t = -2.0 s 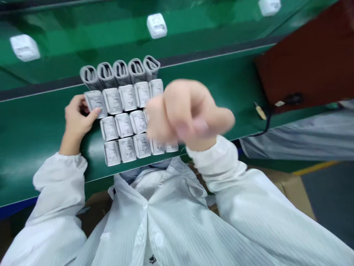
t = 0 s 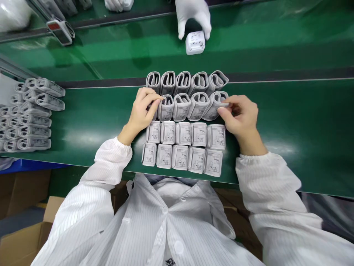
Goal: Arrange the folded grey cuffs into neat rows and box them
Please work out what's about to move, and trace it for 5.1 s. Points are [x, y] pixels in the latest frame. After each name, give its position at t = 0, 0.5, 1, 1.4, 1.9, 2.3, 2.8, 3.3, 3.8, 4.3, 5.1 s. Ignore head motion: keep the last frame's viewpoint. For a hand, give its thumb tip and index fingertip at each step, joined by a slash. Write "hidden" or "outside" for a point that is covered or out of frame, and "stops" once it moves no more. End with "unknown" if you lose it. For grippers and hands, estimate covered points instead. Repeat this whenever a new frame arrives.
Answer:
folded grey cuff: [152, 108] [152, 110] [152, 105] [119, 115] [75, 128] [56, 120] [51, 114] stops
folded grey cuff: [165, 108] [168, 111] [156, 112] [146, 114] [146, 114] [146, 114] [146, 109] [162, 108] [165, 107] stops
folded grey cuff: [181, 107] [176, 112] [171, 115] [173, 123] [215, 119] [214, 116] [185, 110] [177, 107] [180, 108] stops
folded grey cuff: [198, 106] hidden hidden hidden hidden [238, 115] [203, 111] [194, 108] [197, 108] [197, 107] [198, 106]
folded grey cuff: [216, 106] [218, 102] [226, 103] hidden hidden hidden [217, 110] [208, 106] [209, 109] stops
left hand: [162, 104]/[161, 99] [158, 119]/[157, 102] [158, 108]/[153, 96] [163, 121]/[148, 88] [81, 125]/[70, 120] [64, 120]/[45, 119] [148, 116]/[143, 96] [164, 114]/[162, 96] [158, 99]/[160, 96] [154, 96]/[158, 96] [150, 94]/[156, 95]
right hand: [217, 108]/[220, 107] [166, 117]/[161, 102] [177, 118]/[176, 101] [179, 124]/[179, 101] [201, 113]/[198, 96] [219, 121]/[224, 94] [201, 117]/[203, 99] [194, 114]/[195, 93] [215, 99]/[201, 99] [217, 98]/[202, 100] [220, 96]/[204, 98]

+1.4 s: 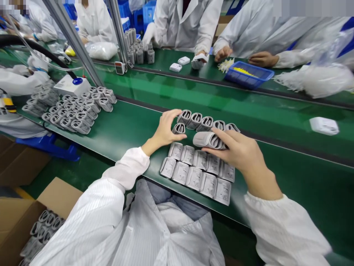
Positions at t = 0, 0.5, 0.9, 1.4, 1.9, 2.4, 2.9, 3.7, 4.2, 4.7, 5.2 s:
folded grey cuff: [153, 125] [117, 123] [101, 113] [101, 108] stops
folded grey cuff: [179, 129] [179, 129] [179, 129] [181, 127] [195, 130] [199, 129] stops
folded grey cuff: [206, 140] [238, 145] [232, 149] [210, 138] [206, 133] [210, 133] stops
folded grey cuff: hidden hidden [252, 153] [224, 142] [219, 137] [222, 138] stops
folded grey cuff: hidden hidden hidden [234, 148] [227, 142] stops
left hand: [190, 140]/[185, 114] [123, 122]/[116, 116] [107, 114]/[96, 109] [173, 135]/[174, 119] [189, 137]/[190, 124] [190, 124]/[188, 124] [187, 121]/[187, 123] stops
right hand: [204, 146]/[207, 130] [224, 143]/[224, 130] [235, 156]/[241, 138] [219, 149]/[222, 137] [214, 144]/[217, 130] [234, 138]/[221, 136] [236, 137]/[222, 136] stops

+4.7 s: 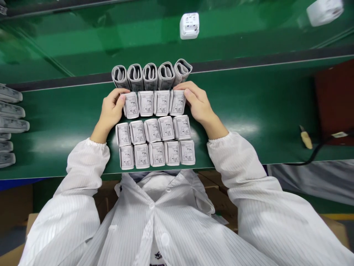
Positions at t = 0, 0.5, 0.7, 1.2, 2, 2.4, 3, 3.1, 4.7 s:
folded grey cuff: [131, 105] [131, 105] [131, 106] [131, 106] [130, 108] [129, 106] [129, 104] [130, 105] [22, 153]
folded grey cuff: [146, 103] [146, 104] [145, 105] [145, 105] [141, 106] [134, 97] [133, 95] [135, 96] [150, 114]
folded grey cuff: [161, 103] [160, 104] [159, 105] [157, 105] [148, 104] [123, 82] [122, 80] [124, 81] [161, 116]
folded grey cuff: [178, 102] [174, 103] [171, 104] [165, 106] [146, 103] [133, 83] [137, 84] [136, 83] [177, 111]
left hand: [123, 94]/[129, 93] [121, 93]/[129, 94] [120, 93]/[129, 95] [120, 93]/[130, 96] [131, 100]/[134, 99] [125, 95]/[135, 102] [126, 95]/[135, 102] [127, 96]/[135, 102] [43, 141]/[22, 145]
right hand: [185, 89]/[173, 94] [185, 90]/[173, 93] [184, 91]/[173, 93] [184, 90]/[173, 93] [183, 92]/[171, 97] [184, 94]/[172, 96] [184, 94]/[172, 93] [184, 94]/[172, 94] [180, 101]/[180, 84]

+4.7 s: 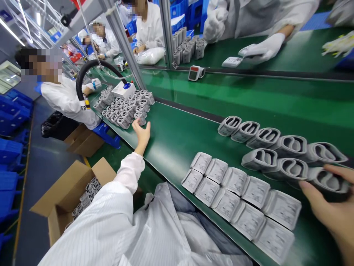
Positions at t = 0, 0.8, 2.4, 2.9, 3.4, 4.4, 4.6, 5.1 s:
folded grey cuff: [141, 122] [149, 113] stops
folded grey cuff: [259, 160] [245, 137] stops
folded grey cuff: [288, 170] [267, 146] stops
folded grey cuff: [326, 180] [293, 155] stops
row of five folded grey cuffs: [235, 181] [235, 181] [252, 168] [251, 169] [248, 167] stops
left hand: [148, 123]/[140, 118] [226, 143]/[219, 140] [224, 135]/[215, 142] [220, 132]/[212, 142] [220, 126]/[210, 141] [218, 122]/[209, 138] stops
right hand: [303, 175]/[319, 158] [284, 178]/[290, 181] unknown

